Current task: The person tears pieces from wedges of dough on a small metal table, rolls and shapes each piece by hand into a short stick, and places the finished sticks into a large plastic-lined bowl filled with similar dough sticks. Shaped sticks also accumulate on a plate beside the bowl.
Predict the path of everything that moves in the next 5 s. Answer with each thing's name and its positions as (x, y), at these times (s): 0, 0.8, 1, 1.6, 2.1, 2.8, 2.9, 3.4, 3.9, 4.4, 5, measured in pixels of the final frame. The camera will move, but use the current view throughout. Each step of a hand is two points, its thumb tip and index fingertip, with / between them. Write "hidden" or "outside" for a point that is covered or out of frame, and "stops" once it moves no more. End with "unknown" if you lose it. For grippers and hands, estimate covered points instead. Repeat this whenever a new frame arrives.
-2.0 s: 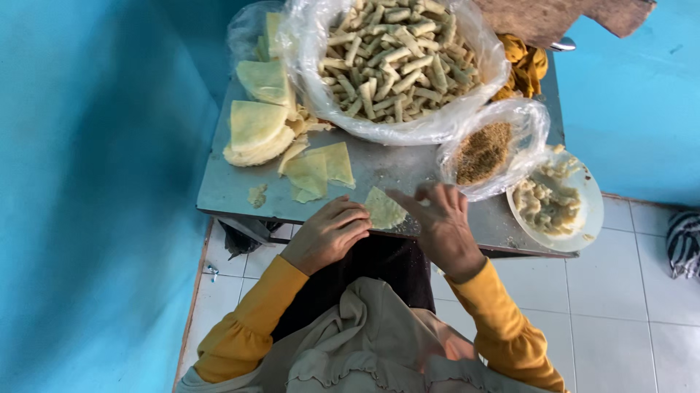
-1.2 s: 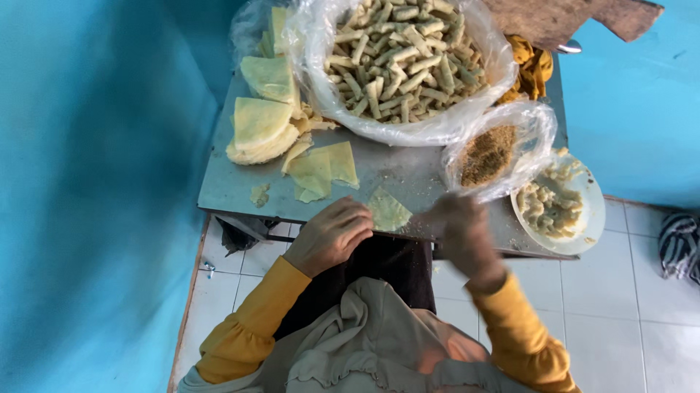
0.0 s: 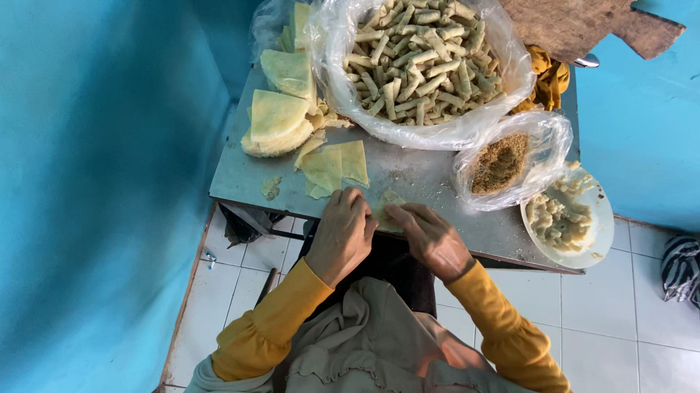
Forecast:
triangular dough wrapper: (388, 211) (376, 219) (375, 219) (380, 224) (394, 212) (393, 219) (394, 218) (385, 204) hidden hidden hidden
left hand: (373, 224)/(366, 215) (367, 239)/(372, 227) (365, 237)/(371, 226) (373, 244)/(378, 231) (385, 211)/(384, 206) (381, 229)/(382, 218) (382, 231)/(382, 220) (386, 210)/(371, 183) (321, 183)/(321, 183) (319, 207)/(307, 192) (306, 206)/(309, 195)
right hand: (405, 225)/(391, 206) (400, 225)/(397, 197) (391, 235)/(386, 204) (388, 233)/(383, 197) (403, 216)/(397, 176) (398, 223)/(396, 194) (398, 225)/(394, 198) (407, 213)/(398, 183) (445, 138)/(442, 114) (333, 196)/(328, 166) (408, 137)/(423, 116)

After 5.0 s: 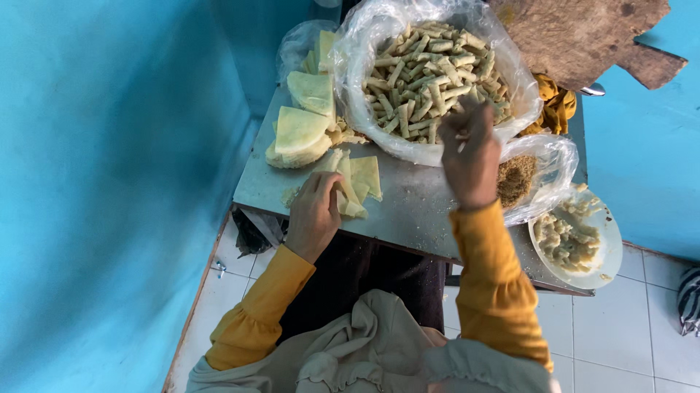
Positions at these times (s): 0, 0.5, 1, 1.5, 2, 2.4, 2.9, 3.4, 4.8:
short rolled dough stick: hidden (443, 111) (404, 214) (399, 219) (400, 229) (410, 236) (416, 235) hidden hidden
small triangular dough wrapper: (349, 198) (349, 198) (349, 198) (349, 198) (349, 198) (349, 198) (349, 198) (349, 198) (383, 213)
left hand: (334, 192)/(338, 179) (345, 177)/(347, 161) (394, 219)/(399, 206) (396, 224)/(403, 211) (393, 230)/(400, 218) (407, 235)/(415, 227) (411, 236)/(420, 226) (348, 204)/(350, 195) (387, 215)/(392, 200)
right hand: (440, 125)/(457, 104) (453, 110)/(476, 94) (413, 233)/(455, 186) (416, 226)/(448, 177) (412, 231)/(433, 181) (421, 238)/(431, 192) (429, 237)/(438, 196) (481, 116)/(506, 80) (417, 211)/(429, 176)

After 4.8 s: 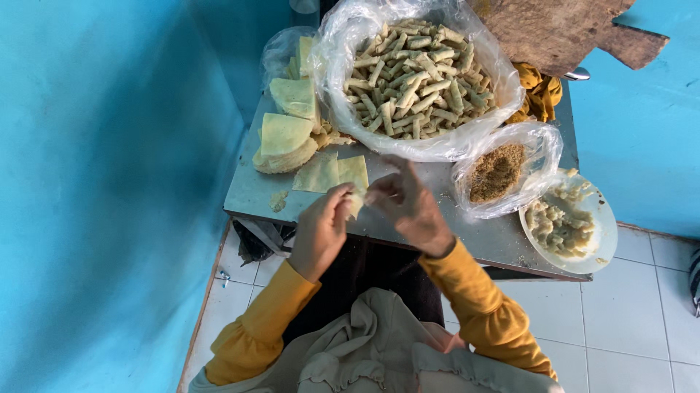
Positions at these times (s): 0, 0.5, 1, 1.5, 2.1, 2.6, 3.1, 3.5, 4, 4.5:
small triangular dough wrapper: (354, 204) (366, 207) (379, 218) (393, 215) stops
left hand: (347, 202)/(350, 186) (347, 211)/(356, 205) (359, 227)/(363, 206) (386, 228)/(393, 211) (382, 226)/(387, 211) (364, 221)/(369, 207) (361, 220)/(365, 205) (371, 211)/(364, 208) (378, 210)/(375, 202) (362, 205)/(361, 198)
right hand: (376, 196)/(386, 161) (379, 202)/(384, 170) (399, 227)/(387, 202) (537, 241)/(550, 212) (465, 215)/(475, 192) (404, 195)/(385, 175) (393, 201)/(373, 175) (428, 210)/(414, 196) (491, 158)/(501, 141) (407, 197)/(417, 180)

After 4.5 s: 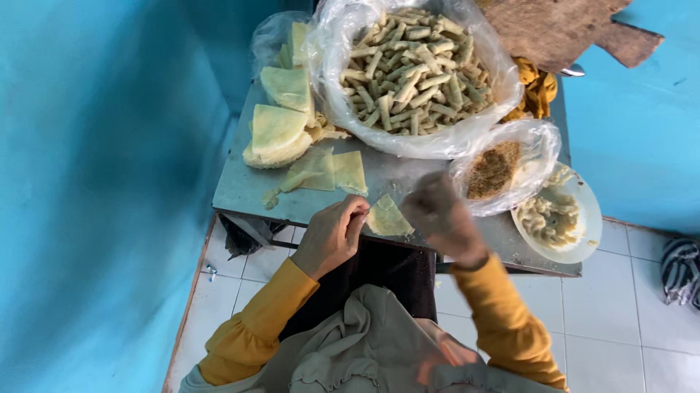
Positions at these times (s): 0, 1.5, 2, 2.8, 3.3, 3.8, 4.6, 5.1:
thin pale dough wrapper: (313, 170) (313, 170) (313, 170) (313, 170) (313, 170) (313, 170) (313, 170) (339, 174)
left hand: (364, 216)/(363, 209) (371, 236)/(377, 227) (379, 233)/(384, 222) (378, 217)/(385, 209) (384, 213)/(384, 190) (329, 175)/(325, 176) (327, 185)/(333, 157) (326, 179)/(327, 174)
right hand: (410, 205)/(421, 187) (391, 233)/(386, 204) (400, 229)/(402, 201) (406, 210)/(408, 181) (410, 223)/(407, 188) (444, 149)/(441, 118) (395, 201)/(396, 182) (373, 187)/(376, 150)

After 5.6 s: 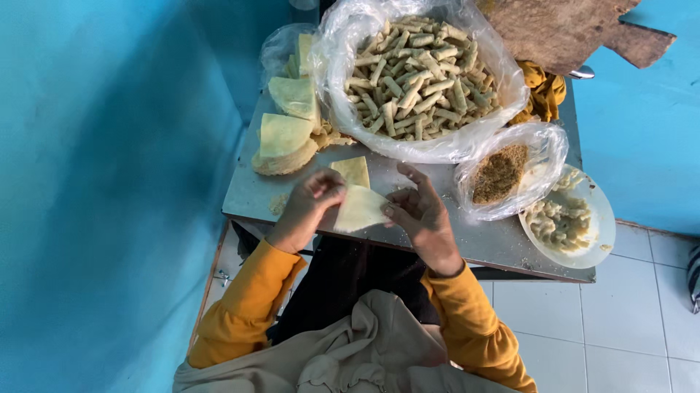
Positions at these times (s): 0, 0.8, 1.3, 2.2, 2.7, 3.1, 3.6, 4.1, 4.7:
thin pale dough wrapper: (360, 207) (389, 220) (376, 215) (376, 215) (376, 215) (377, 220) (367, 221) (371, 215) (370, 214)
left hand: (341, 188)/(340, 183) (370, 240)/(371, 225) (363, 238)/(362, 225) (361, 235)/(356, 226) (359, 231)/(353, 226) (366, 236)/(360, 233) (361, 248)/(361, 233) (363, 231)/(365, 225) (369, 218)/(364, 215)
right hand: (388, 212)/(400, 169) (411, 226)/(379, 199) (407, 238)/(382, 215) (483, 171)/(495, 147) (391, 233)/(379, 206) (404, 243)/(389, 220) (391, 245)/(377, 227) (380, 227)/(386, 180) (378, 219)/(377, 169)

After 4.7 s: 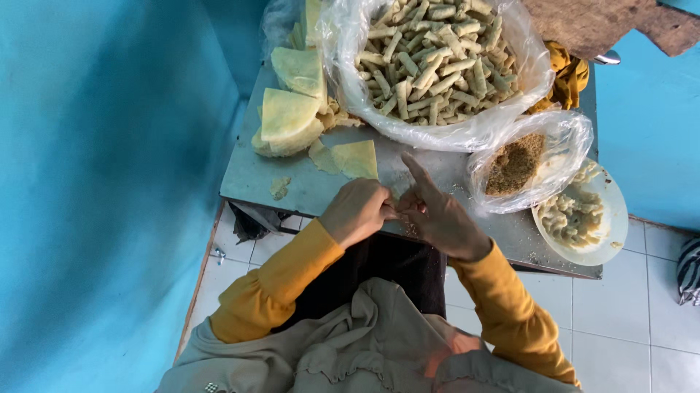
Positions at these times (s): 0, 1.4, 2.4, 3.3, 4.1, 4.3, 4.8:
thin pale dough wrapper: (395, 207) (391, 189) hidden hidden hidden hidden hidden
wedge-shaped dough wrapper: (357, 158) (357, 158) (377, 164) (465, 172) (397, 196) stops
curled dough wrapper: hidden hidden (375, 170) (333, 161) (322, 136) (309, 139) (325, 159)
short rolled dough stick: hidden hidden hidden hidden hidden (379, 53) (405, 189)
left hand: (392, 212)/(386, 208) (348, 174)/(346, 147) (382, 196)/(381, 171) (328, 168)/(326, 154) (330, 152)/(318, 130) (309, 147)/(303, 131) (401, 197)/(400, 185)
right hand: (404, 214)/(408, 155) (409, 195)/(406, 150) (385, 187)/(397, 159) (468, 183)/(492, 168) (362, 25)/outside (384, 37)/outside (415, 191)/(426, 150)

